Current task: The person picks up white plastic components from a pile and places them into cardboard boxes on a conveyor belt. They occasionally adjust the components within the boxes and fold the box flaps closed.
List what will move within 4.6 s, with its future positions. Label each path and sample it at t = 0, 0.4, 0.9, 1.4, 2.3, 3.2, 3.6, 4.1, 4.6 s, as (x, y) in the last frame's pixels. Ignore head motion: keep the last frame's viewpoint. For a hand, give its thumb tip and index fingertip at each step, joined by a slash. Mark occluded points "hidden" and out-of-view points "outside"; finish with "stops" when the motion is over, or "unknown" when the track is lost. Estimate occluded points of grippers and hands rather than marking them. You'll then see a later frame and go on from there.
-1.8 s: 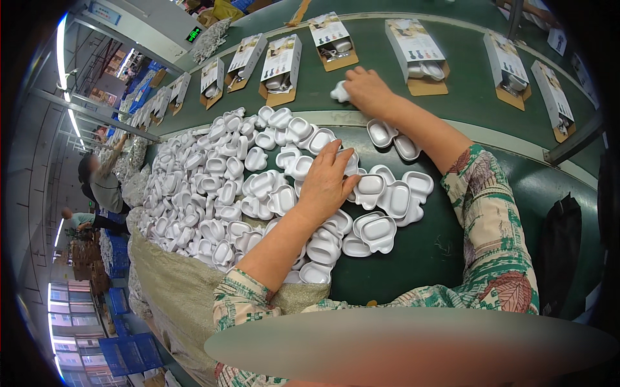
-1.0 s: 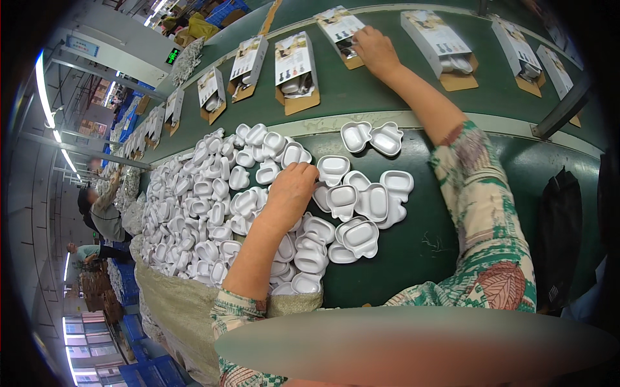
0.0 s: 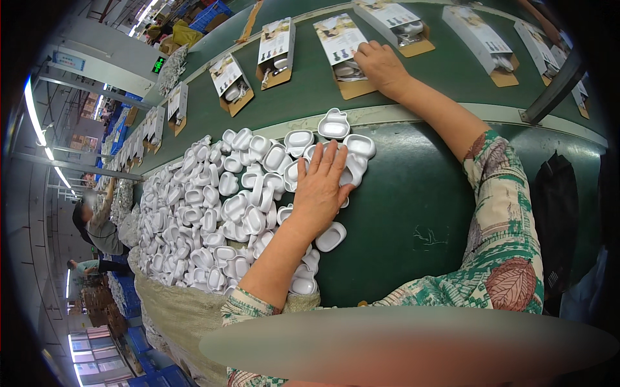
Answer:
white plastic component: (333, 124) (324, 122) (322, 53) hidden hidden hidden hidden hidden hidden
white plastic component: (359, 146) (347, 165) stops
white plastic component: hidden hidden hidden (318, 145) (318, 145) (315, 125) (321, 55) (354, 46) (354, 46)
white plastic component: hidden hidden hidden hidden hidden (257, 128) (257, 128) (257, 128) (307, 105)
left hand: (347, 188)/(346, 149) (338, 181)/(332, 146) (341, 181)/(332, 146) (334, 177)/(316, 144) (313, 161)/(295, 146) (319, 159)/(299, 140) (318, 161)/(296, 139) (310, 158)/(288, 139) (303, 156)/(282, 140)
right hand: (363, 66)/(357, 62) (346, 125)/(342, 123) (330, 54)/(329, 53) (363, 37)/(361, 33) (387, 50)/(390, 43) (345, 127)/(343, 124) (338, 55)/(333, 54) (327, 93)/(320, 90) (325, 106)/(323, 99)

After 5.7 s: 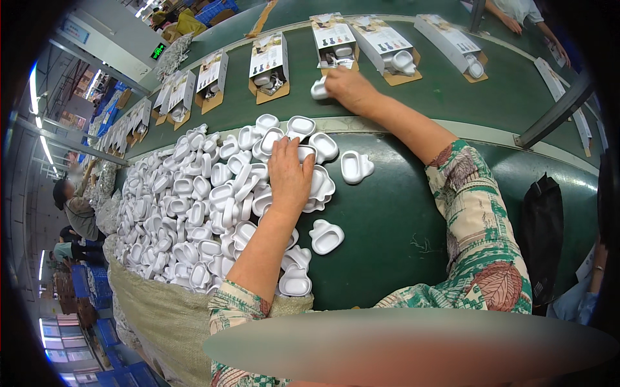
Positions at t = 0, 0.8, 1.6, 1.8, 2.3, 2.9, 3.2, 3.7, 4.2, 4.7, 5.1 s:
white plastic component: (356, 166) (356, 166) (362, 154) (382, 103) hidden hidden hidden hidden hidden hidden hidden
white plastic component: (324, 147) (324, 147) (324, 147) (324, 147) (324, 147) (384, 62) hidden hidden hidden hidden hidden
white plastic component: (307, 155) (307, 155) (317, 152) (320, 156) (318, 128) hidden hidden hidden hidden hidden hidden
white plastic component: hidden hidden hidden hidden hidden (303, 126) (303, 126) (304, 120) (339, 63) (381, 52) (381, 52)
white plastic component: hidden hidden hidden hidden hidden hidden hidden (282, 116) (282, 116) (296, 115) (330, 73)
left hand: (310, 158)/(295, 140) (309, 157)/(294, 141) (321, 186)/(323, 167) (320, 185)/(322, 171) (324, 139)/(319, 137) (306, 68)/(307, 66) (305, 93)/(300, 86) (283, 140)/(276, 124) (292, 144)/(285, 125) (304, 147)/(296, 122) (267, 134)/(259, 125)
right hand: (330, 94)/(332, 91) (378, 51)/(381, 47) (364, 162)/(365, 151) (382, 111)/(385, 104) (369, 116)/(361, 105) (386, 72)/(387, 67) (394, 66)/(392, 60) (319, 126)/(318, 120) (349, 70)/(345, 68) (319, 120)/(311, 114) (337, 80)/(340, 74)

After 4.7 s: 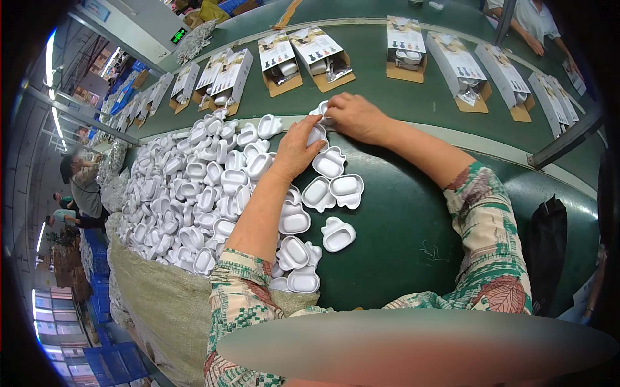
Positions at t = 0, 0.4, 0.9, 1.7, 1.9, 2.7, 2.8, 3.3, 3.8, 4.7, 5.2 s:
white plastic component: (322, 110) (360, 73) hidden hidden hidden hidden hidden hidden hidden hidden hidden
white plastic component: hidden hidden (300, 118) (302, 129) (323, 129) (333, 85) (347, 82) (387, 75) hidden hidden hidden
white plastic component: hidden hidden hidden (279, 108) (279, 108) (279, 108) (279, 108) (279, 108) (279, 108) (422, 86) hidden
white plastic component: hidden hidden hidden hidden hidden (350, 131) (346, 132) (369, 133) hidden hidden hidden
left hand: (323, 144)/(318, 118) (286, 126)/(279, 117) (298, 129)/(295, 116) (292, 140)/(289, 132) (309, 147)/(306, 139) (317, 86)/(315, 84) (336, 80)/(328, 77) (363, 78)/(357, 70) (269, 167)/(260, 147) (318, 150)/(312, 128) (308, 145)/(308, 127)
right hand: (341, 119)/(333, 112) (362, 82)/(365, 75) (326, 143)/(319, 132) (322, 148)/(318, 142) (342, 147)/(341, 142) (372, 135)/(364, 124) (363, 148)/(358, 133) (367, 146)/(374, 131) (467, 106)/(476, 101) (428, 96)/(426, 94) (366, 123)/(357, 109)

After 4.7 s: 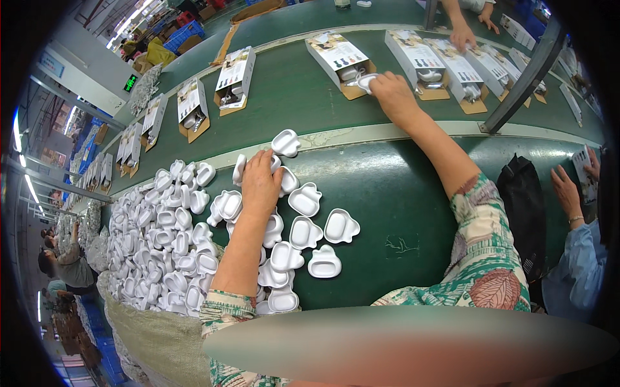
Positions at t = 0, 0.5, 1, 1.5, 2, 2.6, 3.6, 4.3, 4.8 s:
white plastic component: (285, 143) (285, 143) (298, 142) (325, 66) hidden hidden hidden hidden hidden
white plastic component: hidden (271, 159) (268, 157) (277, 142) hidden hidden hidden hidden hidden
white plastic component: (304, 199) (304, 199) (304, 199) (304, 199) (298, 200) (303, 149) (301, 70) hidden hidden
white plastic component: hidden hidden hidden hidden hidden hidden (265, 149) (291, 110) hidden
left hand: (279, 170)/(269, 150) (268, 168)/(263, 150) (262, 167)/(258, 154) (272, 155)/(269, 150) (284, 87)/(278, 82) (184, 180)/(173, 178) (248, 160)/(228, 152) (244, 162)/(228, 153) (249, 159)/(234, 149)
right hand: (379, 90)/(376, 89) (320, 133)/(308, 122) (310, 143)/(306, 139) (332, 74)/(333, 69) (310, 213)/(300, 205) (308, 164)/(303, 160) (309, 66)/(305, 64) (304, 112)/(301, 110) (271, 151)/(267, 146)

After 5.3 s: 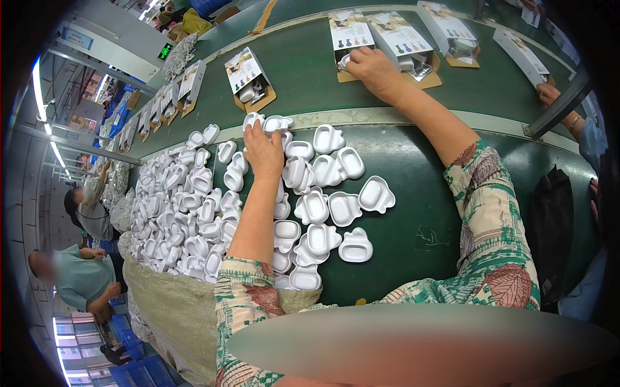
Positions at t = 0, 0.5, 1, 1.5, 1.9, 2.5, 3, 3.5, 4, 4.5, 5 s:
white plastic component: (277, 124) (301, 111) (320, 88) hidden hidden hidden hidden hidden hidden hidden hidden
white plastic component: (327, 139) (327, 139) (327, 139) (327, 139) (325, 142) (323, 121) (331, 105) (347, 43) hidden hidden hidden
white plastic component: (376, 194) (376, 194) (376, 194) (376, 194) (376, 194) (376, 194) (363, 151) (366, 149) (354, 143) hidden hidden
white plastic component: hidden hidden hidden hidden hidden hidden hidden (339, 140) (339, 140) (339, 140) (333, 124)
left hand: (277, 130)/(258, 120) (286, 130)/(282, 123) (286, 133)/(275, 130) (283, 132)/(276, 128) (270, 128)/(267, 123) (349, 285)/(371, 250) (347, 208)/(358, 176) (298, 194)/(295, 166) (291, 178)/(288, 152) (289, 176)/(284, 150) (284, 178)/(278, 153)
right hand: (358, 73)/(353, 69) (324, 106)/(318, 95) (337, 93)/(335, 92) (338, 107)/(333, 103) (335, 148)/(329, 142) (331, 130)/(328, 122) (336, 116)/(333, 110) (353, 45)/(352, 43) (372, 161)/(372, 151) (359, 38)/(356, 34) (344, 135)/(342, 129)

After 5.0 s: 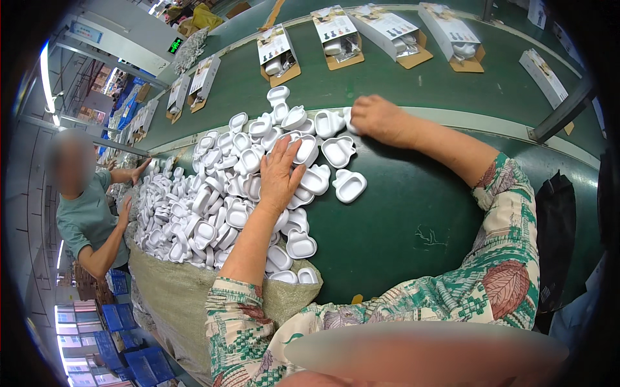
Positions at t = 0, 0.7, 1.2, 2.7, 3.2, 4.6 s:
white plastic component: (278, 96) (278, 96) (345, 54) hidden hidden hidden
white plastic component: (328, 123) (328, 123) (328, 123) (305, 59) hidden hidden
white plastic component: hidden hidden hidden (289, 121) (282, 126) (294, 106)
right hand: (361, 129)/(360, 123) (336, 81)/(330, 76) (357, 57)/(358, 48) (309, 67)/(308, 63) (297, 128)/(288, 124) (306, 110)/(305, 104)

